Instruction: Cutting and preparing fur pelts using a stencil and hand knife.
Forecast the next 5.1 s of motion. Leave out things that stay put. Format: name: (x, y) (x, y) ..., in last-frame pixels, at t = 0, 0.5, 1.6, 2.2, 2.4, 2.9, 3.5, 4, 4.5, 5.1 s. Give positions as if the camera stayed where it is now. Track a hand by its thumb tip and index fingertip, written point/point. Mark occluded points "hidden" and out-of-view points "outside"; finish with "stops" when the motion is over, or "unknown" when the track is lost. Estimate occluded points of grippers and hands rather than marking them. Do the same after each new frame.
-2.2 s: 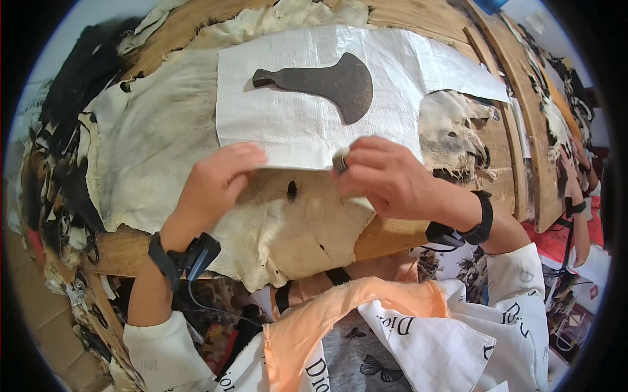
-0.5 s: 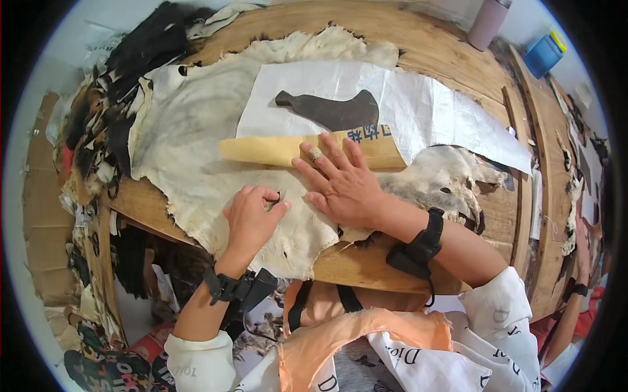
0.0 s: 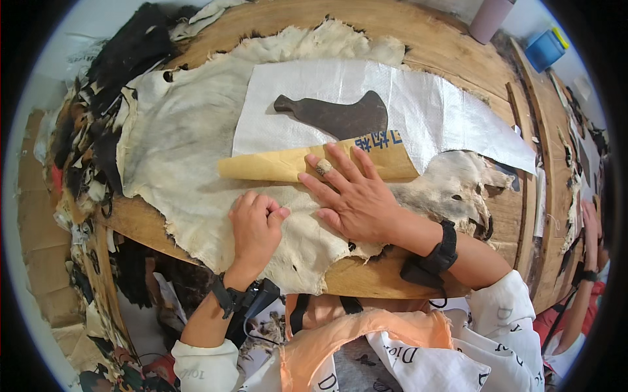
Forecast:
white woven stencil sheet: (348, 108) (350, 107) (353, 104) (374, 146) (378, 143) (376, 131) stops
large fur pelt, cream hide side: (226, 162) (225, 160) (276, 163) (276, 163) (276, 163) (285, 158) (292, 161) (301, 149) (285, 147) (285, 143)
left hand: (284, 210)/(274, 213) (263, 209)/(259, 211) (243, 168)/(234, 148) (249, 203)/(256, 196) (330, 179)/(341, 159) (374, 204)/(398, 187) (378, 214)/(397, 188) (372, 218)/(391, 186) (366, 248)/(392, 222) (357, 247)/(373, 234)
right hand: (322, 211)/(306, 174) (322, 212)/(306, 174) (323, 206)/(308, 172) (421, 228)/(400, 214) (415, 238)/(397, 219) (401, 238)/(403, 228) (435, 269)/(441, 264) (455, 233)/(460, 222) (445, 205)/(446, 196) (439, 229)/(444, 225)

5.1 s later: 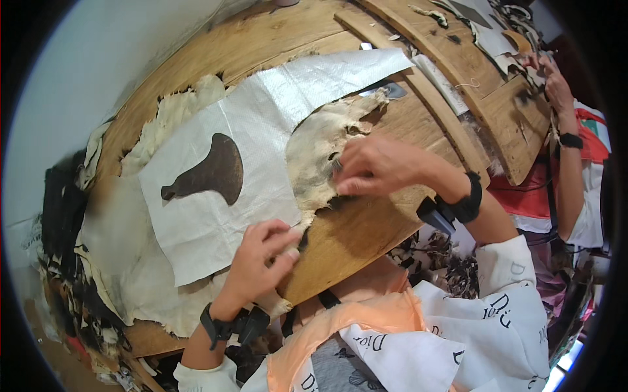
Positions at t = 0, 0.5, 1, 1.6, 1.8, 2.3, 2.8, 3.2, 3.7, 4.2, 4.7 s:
white woven stencil sheet: (253, 152) (253, 152) (259, 141) (262, 142) (256, 146) (256, 146) (256, 146) (256, 146) (256, 146) (256, 146) (261, 143)
large fur pelt, cream hide side: (191, 216) (198, 209) (198, 209) (198, 209) (198, 209) (198, 209) (198, 209) (198, 209) (203, 209) (198, 205) (198, 205)
silver-handled hand knife: (391, 88) (391, 88) (391, 88) (391, 88) (391, 88) (351, 45) (336, 32) (327, 25) (324, 155) (372, 91) (357, 57)
dark axe-shaped iron blade: (213, 172) (215, 170) (220, 172) (213, 155) stops
left hand: (288, 255)/(294, 236) (195, 201)/(188, 175) (205, 202)/(199, 177) (206, 193)/(197, 171) (202, 198)/(194, 172) (294, 235)/(294, 200) (313, 250)/(303, 215) (296, 248)/(295, 218) (284, 229)/(289, 214) (204, 193)/(198, 172) (201, 188)/(193, 165)
right hand: (343, 192)/(352, 183) (390, 104)/(391, 102) (281, 138)/(264, 115) (299, 124)/(287, 97) (307, 108)/(304, 98) (348, 49)/(358, 40) (339, 36)/(332, 26) (331, 28)/(324, 22) (326, 162)/(312, 153) (366, 104)/(366, 96) (350, 66)/(355, 64)

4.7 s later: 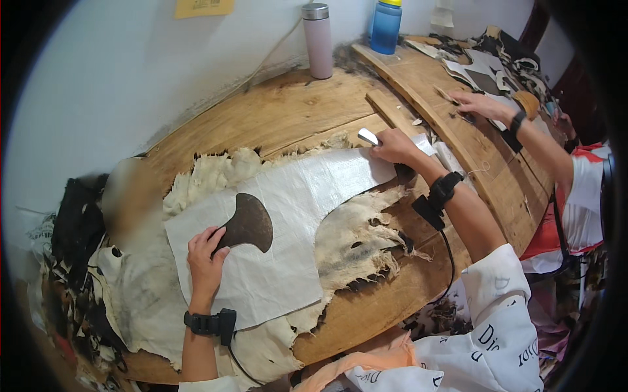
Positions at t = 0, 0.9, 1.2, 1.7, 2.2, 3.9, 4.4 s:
silver-handled hand knife: (381, 145) (386, 144) (393, 142) (448, 181) (303, 311) (310, 315) (302, 309)
left hand: (226, 252)/(221, 230) (232, 251)/(229, 231) (231, 252)/(229, 232) (300, 297)/(304, 272) (325, 298)/(319, 264) (338, 331)/(321, 302) (335, 324)/(320, 294)
right hand: (373, 151)/(377, 147) (375, 150)/(386, 147) (383, 148)/(390, 141) (438, 182)/(443, 176) (313, 304)/(313, 291) (345, 296)/(335, 286) (339, 293)/(335, 288)

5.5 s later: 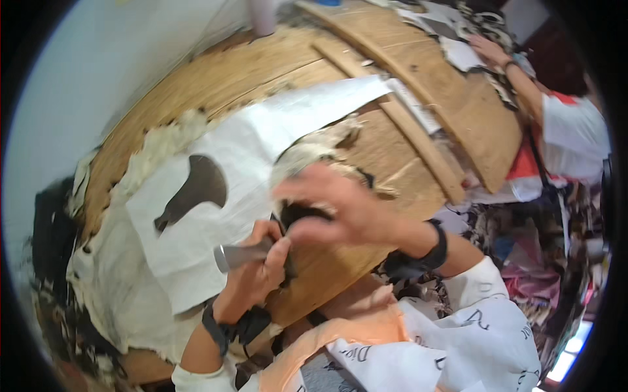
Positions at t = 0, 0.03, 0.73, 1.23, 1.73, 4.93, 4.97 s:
large fur pelt, cream hide side: (177, 240) (177, 240) (177, 240) (177, 240) (177, 240) (173, 297) (174, 296)
silver-handled hand knife: (257, 253) (260, 258) (401, 152) (421, 115) (314, 135) (267, 217) (268, 222)
long wooden slat: (402, 118) (402, 118) (394, 117) (323, 35) (231, 196) (259, 165) (259, 165)
left hand: (281, 240)/(273, 235) (288, 249)/(282, 238) (254, 239)/(243, 210) (277, 277)/(271, 242) (192, 271)/(175, 253) (293, 275)/(283, 264) (293, 274)/(284, 264)
right hand: (299, 211)/(299, 190) (287, 239)/(283, 218) (383, 151)/(397, 136) (404, 122)/(398, 91) (315, 141)/(305, 133) (274, 243)/(273, 248) (276, 244)/(275, 248)

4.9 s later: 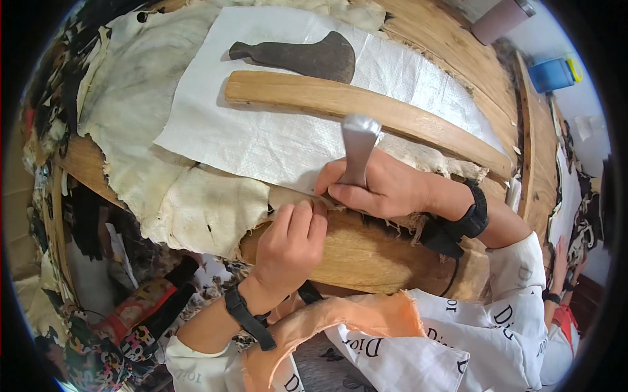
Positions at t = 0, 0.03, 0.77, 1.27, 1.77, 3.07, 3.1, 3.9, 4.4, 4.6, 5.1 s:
large fur pelt, cream hide side: (191, 132) (193, 132) (196, 129) (208, 119) (203, 119) (127, 143) (123, 144) (90, 134) (105, 134) (71, 176) (70, 202)
silver-handled hand knife: (357, 162) (354, 167) (365, 181) (346, 172) (341, 181) (258, 143) (254, 143) (207, 134) (187, 117) (197, 89) (200, 86)
left hand: (310, 227)/(314, 211) (310, 227)/(314, 211) (315, 228)/(317, 218) (316, 233)/(316, 235) (316, 227)/(319, 209) (290, 249)/(287, 244) (285, 253)/(281, 247) (141, 315)/(135, 307) (68, 302)/(67, 294) (65, 272)/(65, 268) (60, 249)/(64, 246)
right hand: (338, 189)/(327, 190) (339, 192)/(328, 192) (344, 205)/(337, 200) (335, 200)/(325, 191) (336, 206)/(329, 200) (247, 171)/(236, 166) (244, 170)/(233, 165) (200, 159)/(194, 154) (178, 149)/(179, 147) (189, 130)/(195, 132) (192, 104)/(195, 110)

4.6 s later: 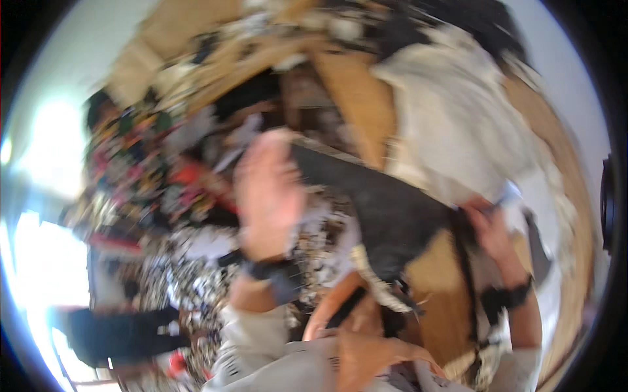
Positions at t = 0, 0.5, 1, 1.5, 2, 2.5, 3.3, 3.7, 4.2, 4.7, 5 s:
large fur pelt, cream hide side: (456, 157) (445, 166) (456, 148) (465, 160) (475, 156) (477, 160) (487, 155) (488, 149) (491, 128) (514, 113) (506, 128)
silver-handled hand knife: (500, 201) (497, 196) (499, 191) (497, 198) (497, 219) (483, 242) (470, 241) (492, 228) (515, 213) (534, 198) (542, 192)
left hand: (273, 141)/(277, 137) (292, 118)/(299, 123) (443, 204)/(438, 193) (451, 229)/(446, 205) (429, 244)/(445, 209) (417, 234)/(442, 208) (436, 197)/(445, 209) (438, 190)/(451, 202) (454, 159)/(467, 175) (474, 91)/(487, 110) (478, 51)/(490, 53)
right hand: (470, 211)/(467, 213) (482, 196)/(477, 198) (487, 188)/(481, 191) (480, 197)/(474, 199) (484, 215)/(474, 212) (477, 222)/(473, 218) (468, 220)/(468, 220) (484, 208)/(486, 209) (505, 199)/(505, 199) (528, 184)/(521, 191) (533, 178)/(530, 180)

